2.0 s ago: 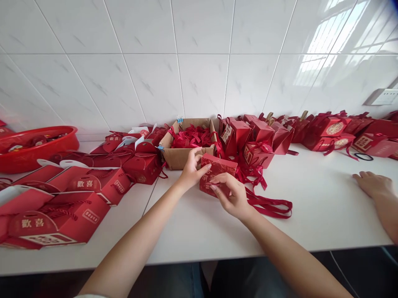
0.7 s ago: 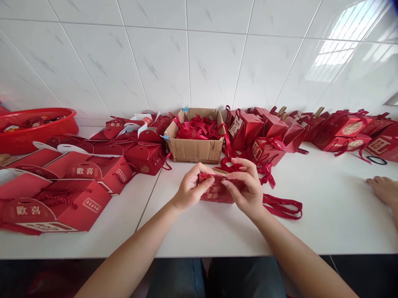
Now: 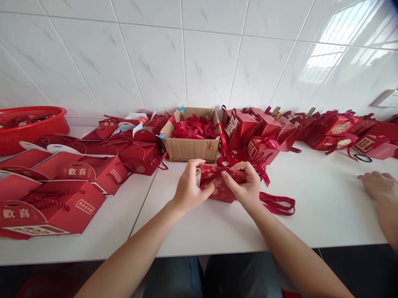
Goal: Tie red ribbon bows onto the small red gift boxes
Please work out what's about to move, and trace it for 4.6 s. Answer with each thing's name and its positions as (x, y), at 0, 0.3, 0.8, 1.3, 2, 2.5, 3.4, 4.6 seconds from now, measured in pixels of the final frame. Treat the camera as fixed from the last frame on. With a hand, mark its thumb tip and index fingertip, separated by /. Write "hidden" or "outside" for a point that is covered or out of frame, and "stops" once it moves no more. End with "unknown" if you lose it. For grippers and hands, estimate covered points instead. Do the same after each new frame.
left hand: (214, 181)/(205, 164) (204, 171)/(200, 174) (206, 174)/(201, 160) (208, 179)/(212, 177) (205, 175)/(208, 178) (205, 179)/(209, 183) (214, 187)/(211, 184) (212, 183)/(210, 159)
right hand: (225, 173)/(233, 174) (224, 173)/(234, 175) (217, 195)/(225, 194) (218, 194)/(226, 192) (218, 193)/(226, 190) (218, 193)/(226, 191) (218, 190)/(226, 189) (234, 176)/(246, 179)

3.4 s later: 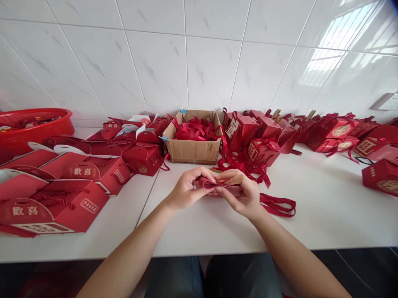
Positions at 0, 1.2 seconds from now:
red gift box with gold characters and ribbon bow: (218, 188) (225, 180)
left hand: (215, 187)/(213, 185) (213, 184)/(211, 160)
right hand: (219, 191)/(227, 189) (235, 177)/(246, 179)

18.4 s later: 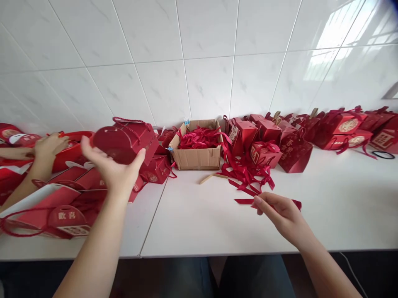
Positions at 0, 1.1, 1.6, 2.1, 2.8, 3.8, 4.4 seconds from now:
long red satin ribbon: (255, 203) (271, 167) (251, 183) (250, 185) (248, 185) (242, 180) (247, 151)
right hand: (254, 199)/(255, 211) (265, 122)/(266, 127) (236, 153)/(236, 157) (237, 166)/(234, 169) (232, 170)/(232, 173) (215, 162)/(216, 166) (278, 109)/(270, 121)

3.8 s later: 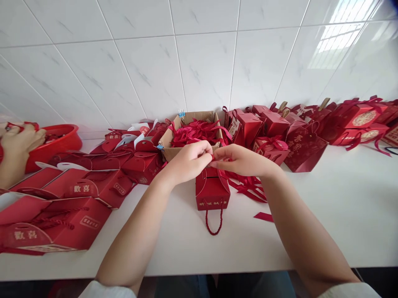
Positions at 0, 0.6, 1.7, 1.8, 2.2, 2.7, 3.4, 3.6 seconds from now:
long red satin ribbon: (246, 188) (254, 154) (244, 191) (243, 191) (240, 188) (211, 172) (200, 170) (195, 168)
left hand: (207, 157)/(207, 162) (209, 181)/(198, 179) (200, 173)/(201, 174) (199, 170)/(201, 175) (197, 164)/(194, 169) (175, 131)/(178, 137) (169, 127)/(167, 132) (159, 123)/(158, 129)
right hand: (212, 165)/(214, 169) (303, 97)/(291, 114) (203, 169)/(215, 175) (203, 170)/(215, 174) (207, 166)/(214, 171) (234, 190)/(240, 184) (238, 179)/(246, 175) (236, 172)/(257, 171)

